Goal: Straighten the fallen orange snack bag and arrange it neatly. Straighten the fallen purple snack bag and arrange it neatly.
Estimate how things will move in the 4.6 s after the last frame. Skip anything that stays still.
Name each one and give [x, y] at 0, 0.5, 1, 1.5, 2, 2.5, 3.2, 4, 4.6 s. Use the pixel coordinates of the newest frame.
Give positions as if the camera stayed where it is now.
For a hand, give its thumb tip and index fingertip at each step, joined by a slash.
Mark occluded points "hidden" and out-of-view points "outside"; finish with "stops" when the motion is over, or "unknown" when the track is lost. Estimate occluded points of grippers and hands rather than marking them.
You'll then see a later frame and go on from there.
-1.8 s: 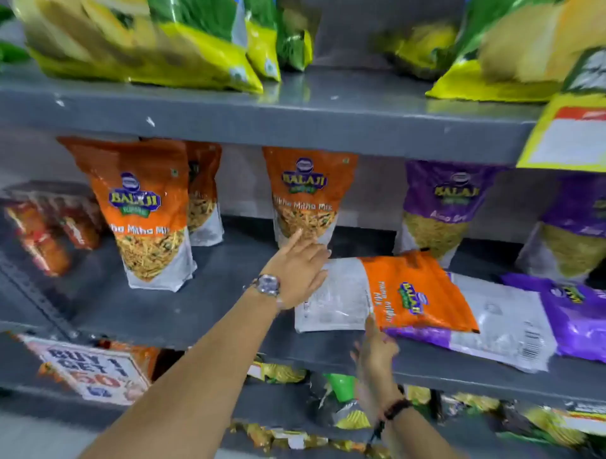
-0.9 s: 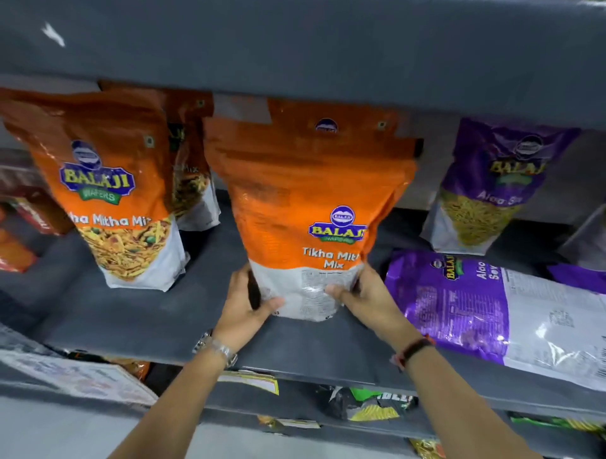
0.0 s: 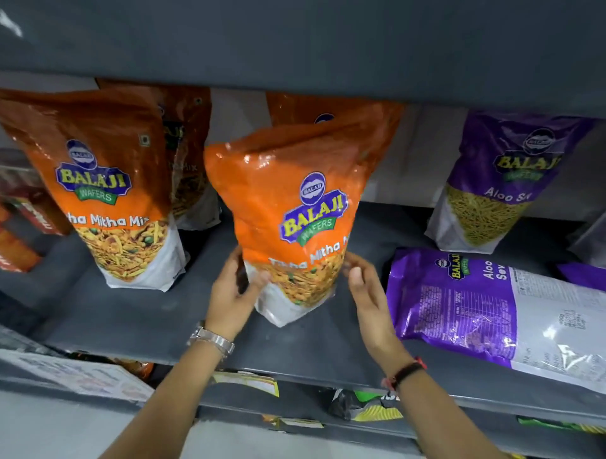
orange Balaji Tikha Mitha Mix bag: [295, 220] [309, 212] [301, 222] stops
purple Balaji Aloo Sev bag: [505, 315] [505, 315] [503, 318] [496, 312] [519, 241] [534, 243] [509, 232] [529, 235] [529, 235]
purple Balaji Aloo Sev bag: [585, 274] [585, 274] [585, 274] [585, 274] [585, 274] [585, 274] [585, 274] [585, 274] outside
left hand: [272, 269]/[259, 240] [282, 294]/[255, 243] [449, 324]/[428, 338] [460, 331]/[473, 339] [478, 243]/[509, 256] [463, 302]/[431, 259] [490, 304]/[448, 260] outside outside
right hand: [346, 267]/[339, 254] [312, 299]/[340, 266] [505, 274]/[501, 252] [585, 311]/[573, 304] [518, 329]/[519, 293] [550, 328]/[546, 298] [522, 305]/[542, 257] outside outside

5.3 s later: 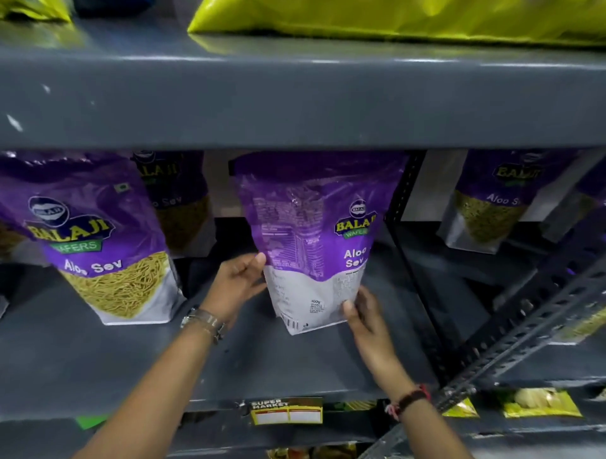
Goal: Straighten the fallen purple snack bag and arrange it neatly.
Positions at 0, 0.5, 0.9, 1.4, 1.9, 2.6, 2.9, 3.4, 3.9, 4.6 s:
purple Balaji Aloo Sev bag: [85, 238] [85, 238] [85, 238] [85, 238] [85, 238] [85, 238] [85, 238] [124, 238] [139, 259] [138, 261]
purple Balaji Aloo Sev bag: [315, 241] [339, 244] [319, 253] [325, 242] [329, 241] [344, 254] [363, 261] stops
left hand: [268, 254]/[284, 261] [294, 299]/[270, 260] [289, 269]/[295, 267] [305, 316]/[287, 273] [298, 329]/[286, 303] [307, 343]/[286, 304] [176, 336]/[146, 300] [128, 327]/[112, 286] [127, 350]/[116, 321] [120, 353]/[115, 320]
right hand: [345, 300]/[344, 284] [376, 293]/[343, 293] [350, 279]/[336, 263] [359, 286]/[344, 272] [342, 330]/[353, 294] [353, 347]/[377, 305] [285, 356]/[306, 331] [145, 324]/[176, 284] [160, 354]/[180, 318] [155, 360]/[185, 316]

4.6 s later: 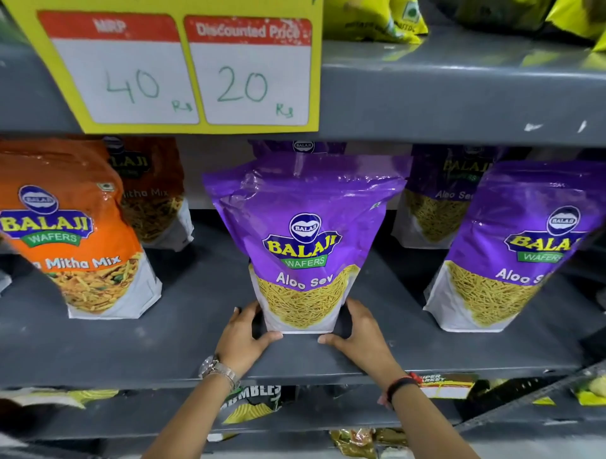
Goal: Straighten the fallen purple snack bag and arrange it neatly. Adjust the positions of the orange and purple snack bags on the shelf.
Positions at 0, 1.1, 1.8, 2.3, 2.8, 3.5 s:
orange Balaji Tikha Mitha Mix bag: [68, 232] [116, 226] [119, 248] [100, 246] [92, 246] [92, 246]
purple Balaji Aloo Sev bag: [303, 246] [287, 259] [287, 259] [287, 259] [287, 259] hidden
orange Balaji Tikha Mitha Mix bag: [4, 280] [4, 280] [4, 280] [4, 280] [4, 280] outside
left hand: [278, 331]/[264, 301] [102, 317]/[90, 282] [97, 336]/[87, 302] [77, 333]/[66, 293] outside outside
right hand: [316, 337]/[332, 299] [125, 317]/[155, 285] [124, 339]/[154, 303] [108, 331]/[179, 281] outside outside

